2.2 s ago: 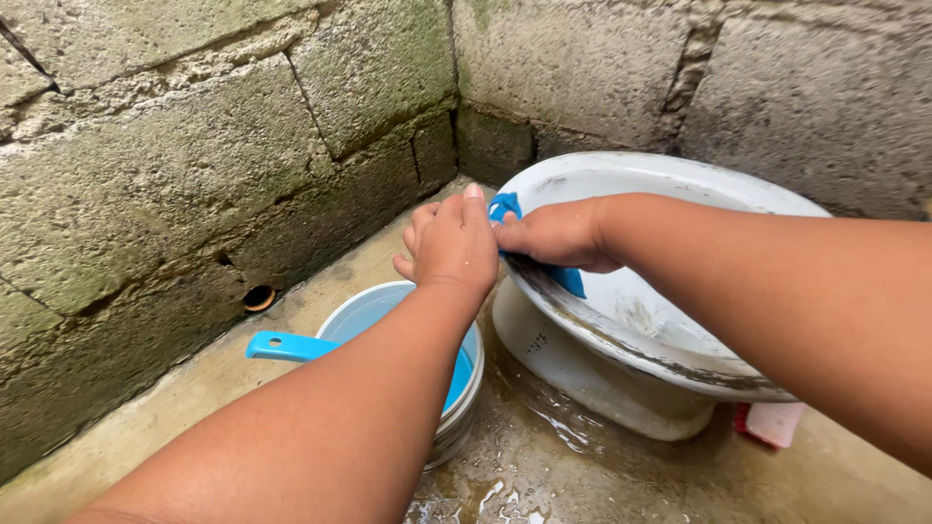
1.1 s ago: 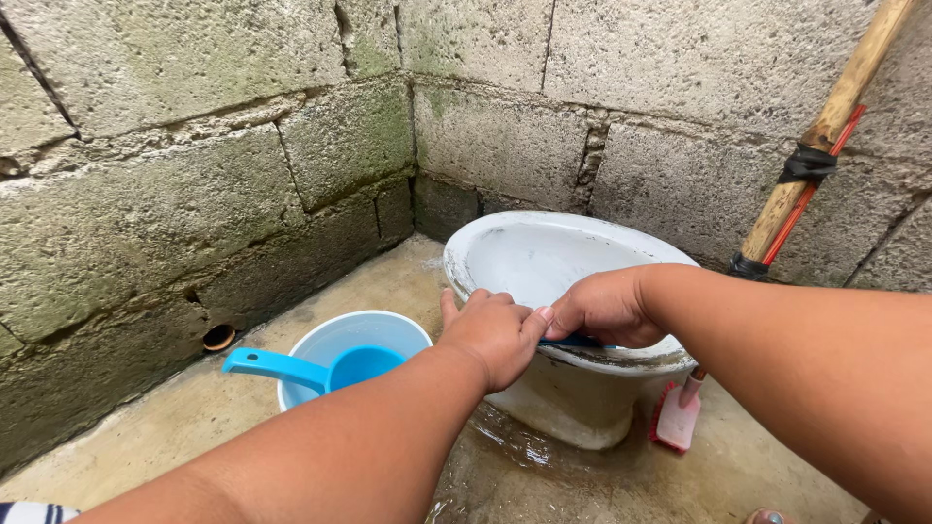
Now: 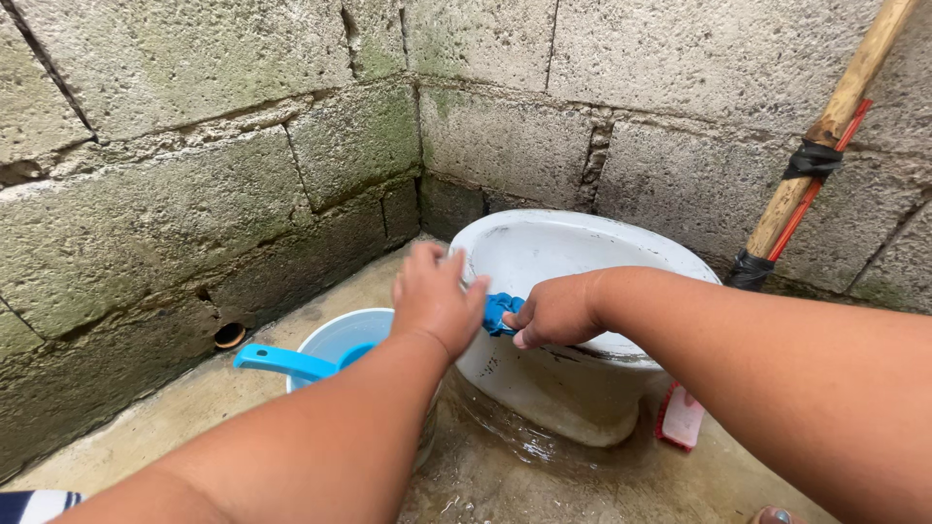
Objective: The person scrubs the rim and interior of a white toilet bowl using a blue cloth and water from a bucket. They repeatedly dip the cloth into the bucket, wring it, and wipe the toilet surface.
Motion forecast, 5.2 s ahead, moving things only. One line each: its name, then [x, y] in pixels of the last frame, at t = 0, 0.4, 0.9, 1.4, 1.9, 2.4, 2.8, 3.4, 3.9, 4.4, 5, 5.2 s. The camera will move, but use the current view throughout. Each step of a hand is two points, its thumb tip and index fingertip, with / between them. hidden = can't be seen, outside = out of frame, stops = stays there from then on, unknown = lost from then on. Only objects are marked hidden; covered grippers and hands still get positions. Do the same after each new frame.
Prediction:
blue cleaning cloth: [504, 314] [513, 321] [556, 335] [546, 333] [604, 348] [554, 332] [631, 352] [506, 319] [465, 289] [460, 265] [462, 252] [459, 260]
left hand: [477, 280]/[464, 255] [446, 294]/[460, 285] [459, 304]/[471, 300] [426, 319]/[432, 237] [422, 322]/[430, 235] [425, 322]/[428, 237] [431, 324]/[430, 242] [426, 333]/[424, 258] [418, 328]/[422, 260] [413, 323]/[416, 256] [415, 322]/[418, 257] [415, 317]/[425, 255]
right hand: [517, 346]/[518, 335] [533, 341]/[548, 338] [556, 356]/[594, 330] [543, 361]/[577, 334] [574, 364]/[613, 330] [548, 375]/[585, 341] [586, 374]/[618, 339] [511, 352]/[535, 339] [474, 315]/[489, 310] [463, 287]/[468, 278] [454, 278]/[465, 273] [455, 285]/[476, 292]

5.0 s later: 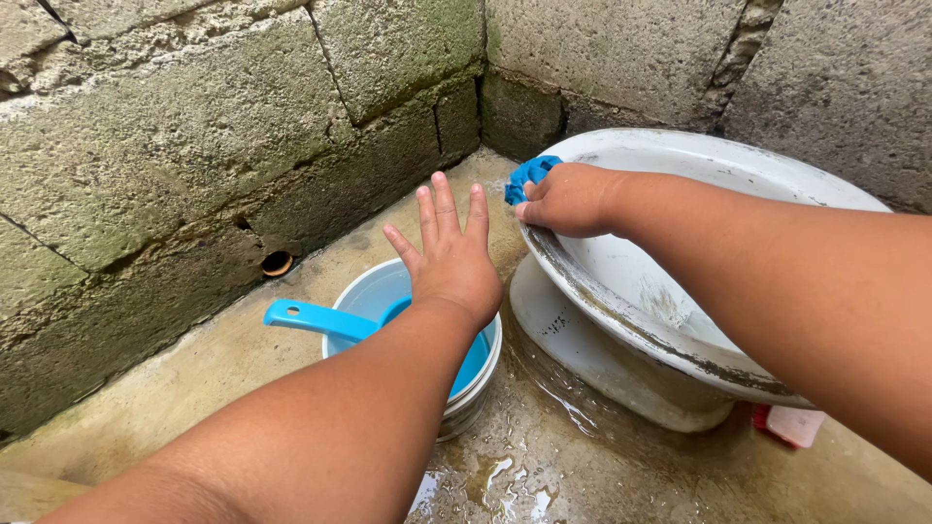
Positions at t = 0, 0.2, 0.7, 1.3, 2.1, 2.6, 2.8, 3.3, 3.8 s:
blue cleaning cloth: [530, 179] [526, 191] [539, 236] [554, 257] [675, 318] [688, 324] [700, 332] [695, 332] [677, 324]
left hand: [467, 270]/[473, 186] [468, 264]/[482, 183] [473, 273]/[498, 181] [502, 292]/[544, 211] [604, 318]/[640, 308] [644, 320]/[671, 293] [637, 340]/[682, 315] [632, 339]/[673, 317] [647, 324]/[675, 310]
right hand: [518, 214]/[530, 205] [519, 225]/[545, 232] [545, 268]/[582, 259] [561, 288]/[570, 271] [660, 317]/[694, 309] [678, 333]/[703, 320] [686, 337]/[718, 322] [684, 339]/[706, 327] [694, 328]/[672, 294]

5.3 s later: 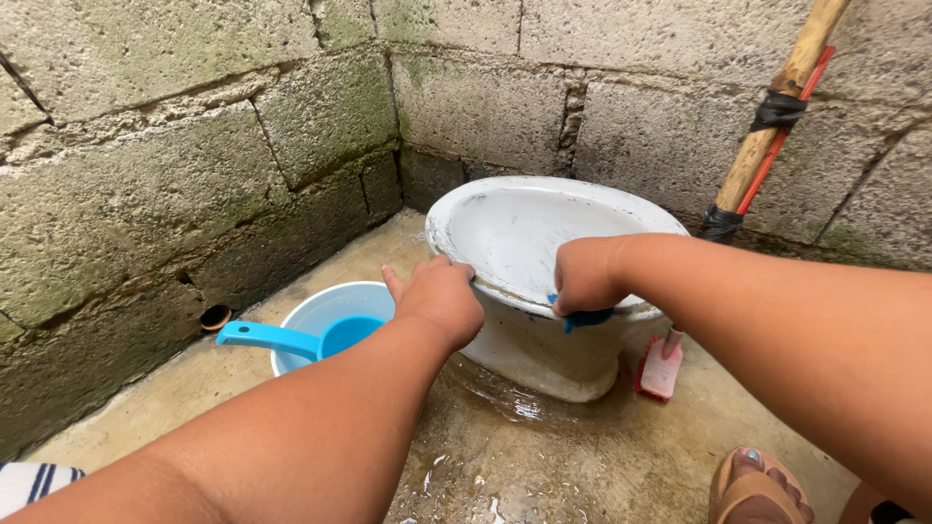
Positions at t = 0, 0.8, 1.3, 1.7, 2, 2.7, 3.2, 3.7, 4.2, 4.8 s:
blue cleaning cloth: [582, 313] [442, 255] [437, 230] [461, 205] [507, 193] [484, 197] [566, 197] [623, 224] [658, 287] [524, 299]
left hand: [454, 305]/[472, 279] [417, 300]/[419, 248] [421, 281]/[433, 245] [423, 273]/[439, 249] [425, 271]/[439, 249] [429, 270]/[438, 251] [426, 268]/[437, 248] [427, 279]/[430, 245] [428, 276]/[429, 254] [434, 300]/[443, 270]
right hand: [560, 314]/[579, 309] [454, 277]/[446, 270] [447, 251]/[442, 235] [466, 228]/[456, 204] [518, 210]/[505, 184] [477, 224]/[481, 200] [562, 234]/[577, 201] [613, 269]/[630, 242] [608, 290]/[650, 284] [522, 305]/[539, 301]

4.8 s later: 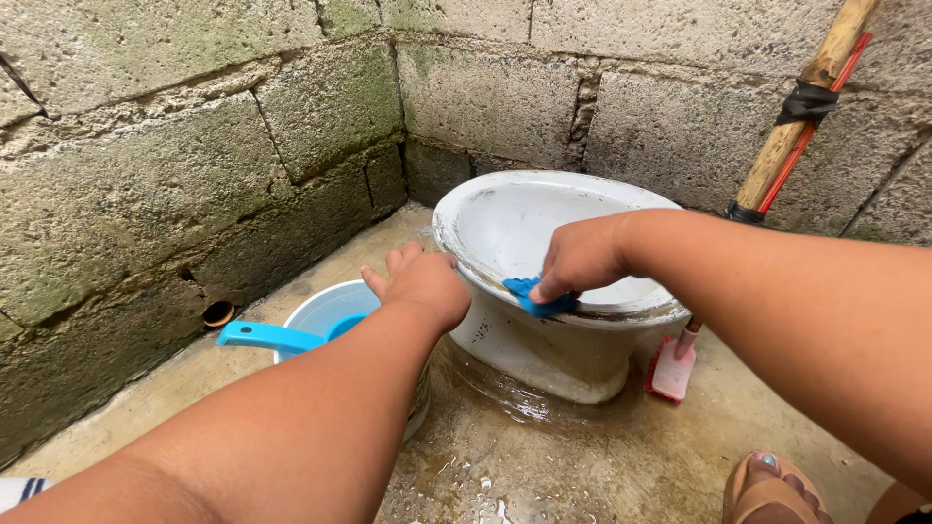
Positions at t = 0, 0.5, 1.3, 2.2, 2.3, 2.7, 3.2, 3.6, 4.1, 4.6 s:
blue cleaning cloth: [539, 297] [564, 304] [449, 244] [509, 186] [519, 183] [482, 195] [562, 184] [498, 192] [564, 185] [534, 187]
left hand: [446, 296]/[454, 266] [436, 300]/[449, 263] [427, 281]/[439, 253] [461, 263]/[446, 254] stops
right hand: [537, 303]/[554, 299] [545, 294]/[561, 300] [448, 261]/[445, 251] [494, 211]/[501, 192] [499, 207]/[508, 188] [472, 218]/[474, 210] [549, 201]/[567, 197] [483, 210]/[482, 199] [551, 201]/[571, 192] [514, 206]/[520, 206]

